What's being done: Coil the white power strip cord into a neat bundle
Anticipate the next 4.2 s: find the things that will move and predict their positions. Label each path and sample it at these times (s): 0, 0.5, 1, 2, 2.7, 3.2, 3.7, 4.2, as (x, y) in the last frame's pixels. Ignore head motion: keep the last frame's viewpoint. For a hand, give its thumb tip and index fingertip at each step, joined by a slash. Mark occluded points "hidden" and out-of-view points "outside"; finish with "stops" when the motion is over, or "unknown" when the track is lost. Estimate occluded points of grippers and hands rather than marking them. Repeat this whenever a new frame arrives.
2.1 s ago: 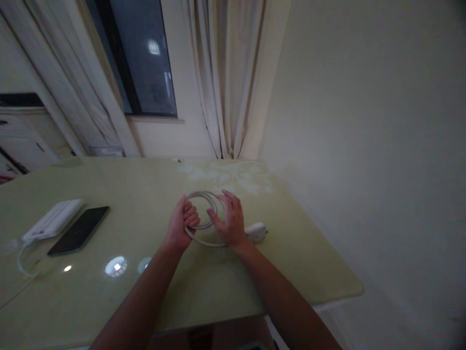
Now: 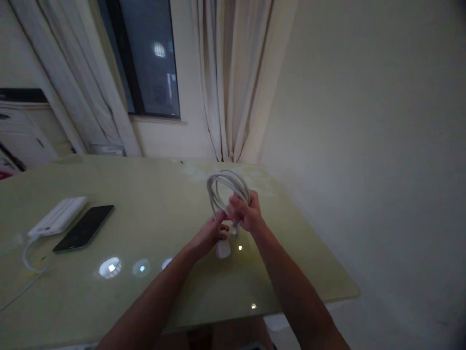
white power strip with cord: (223, 247) (211, 238) (199, 201) (249, 186) (250, 185) (250, 185) (238, 191) (215, 211)
left hand: (223, 210)/(228, 216) (208, 198)/(214, 205) (218, 208)/(207, 208) (220, 211)/(219, 208) (216, 216)/(209, 230) (211, 210)/(206, 226) (212, 209)/(210, 221) (215, 217)/(217, 206)
right hand: (229, 198)/(238, 208) (219, 198)/(223, 214) (215, 231)/(220, 219) (256, 183)/(260, 179) (219, 220)/(218, 216) (244, 195)/(248, 190) (245, 201)/(245, 200) (216, 212)/(217, 215)

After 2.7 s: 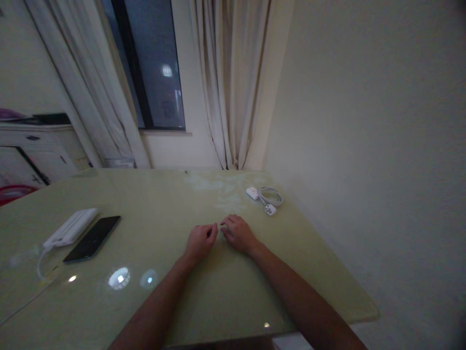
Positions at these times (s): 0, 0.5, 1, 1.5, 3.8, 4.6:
white power strip with cord: (253, 193) (253, 193) (240, 199) (215, 220) (162, 207) (154, 190)
left hand: (218, 225)/(211, 240) (212, 219)/(207, 236) (213, 218)/(212, 230) (216, 226)/(218, 214) (180, 214)/(177, 210) (149, 207)/(149, 204)
right hand: (221, 229)/(221, 225) (246, 203)/(250, 197) (248, 209)/(249, 207) (217, 221)/(219, 224) (278, 195)/(273, 198) (285, 198)/(280, 197)

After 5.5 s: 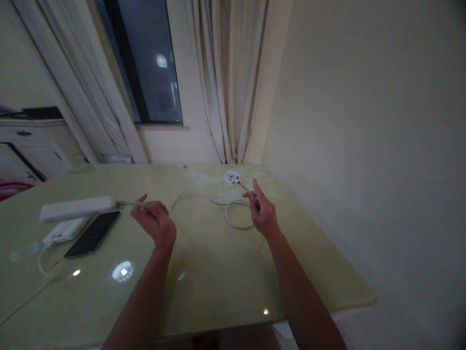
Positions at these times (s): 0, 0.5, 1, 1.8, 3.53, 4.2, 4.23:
white power strip with cord: (79, 208) (167, 275) (172, 287) (134, 236) outside (178, 269) (182, 269)
right hand: (250, 200)/(253, 180) (225, 229)/(220, 222) (212, 226)/(213, 215) (237, 220)/(232, 214) (247, 210)/(247, 207) (216, 226)/(213, 202) (216, 229)/(211, 208)

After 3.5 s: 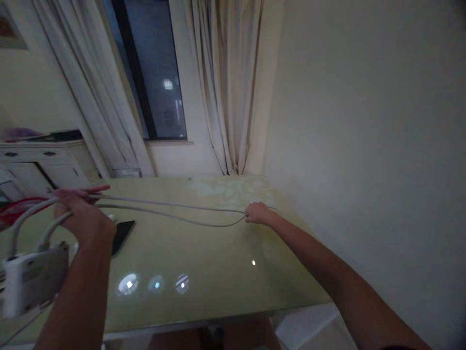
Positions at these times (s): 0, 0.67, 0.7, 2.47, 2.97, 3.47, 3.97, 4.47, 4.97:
white power strip with cord: (35, 280) (188, 268) (191, 268) hidden (194, 230) (211, 190) (231, 202) (228, 202) (220, 208)
right hand: (247, 218)/(247, 214) (219, 230)/(216, 210) (219, 232)/(214, 215) unknown

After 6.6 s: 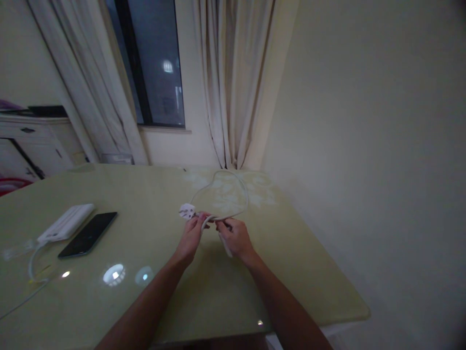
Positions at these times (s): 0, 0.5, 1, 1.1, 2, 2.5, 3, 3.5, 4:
white power strip with cord: (226, 243) (301, 241) (323, 215) (302, 186) (231, 232) (223, 252) (224, 245) (269, 209) (241, 198)
right hand: (217, 221)/(216, 231) (285, 229)/(287, 236) (308, 193)/(305, 196) (297, 168)/(295, 168) (229, 211)/(226, 207) (214, 223)/(211, 227) (216, 220)/(210, 215) (244, 212)/(242, 203) (234, 216)/(229, 230)

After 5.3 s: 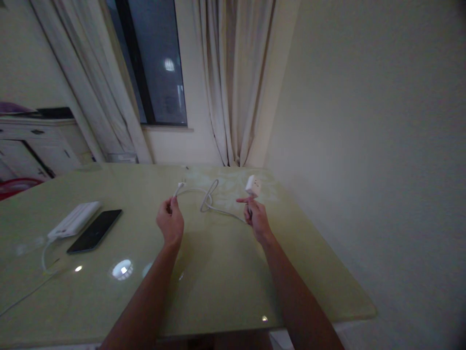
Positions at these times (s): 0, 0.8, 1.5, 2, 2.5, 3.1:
white power strip with cord: (253, 186) (213, 201) (204, 222) (220, 262) (198, 243) (163, 203)
left hand: (174, 199)/(175, 199) (218, 214)/(220, 225) (228, 226)/(222, 212) (222, 242)/(229, 231) unknown
right hand: (249, 196)/(237, 202) (221, 218)/(219, 225) (230, 207)/(225, 224) (231, 206)/(226, 221) (223, 213)/(223, 217) (209, 224)/(213, 222)

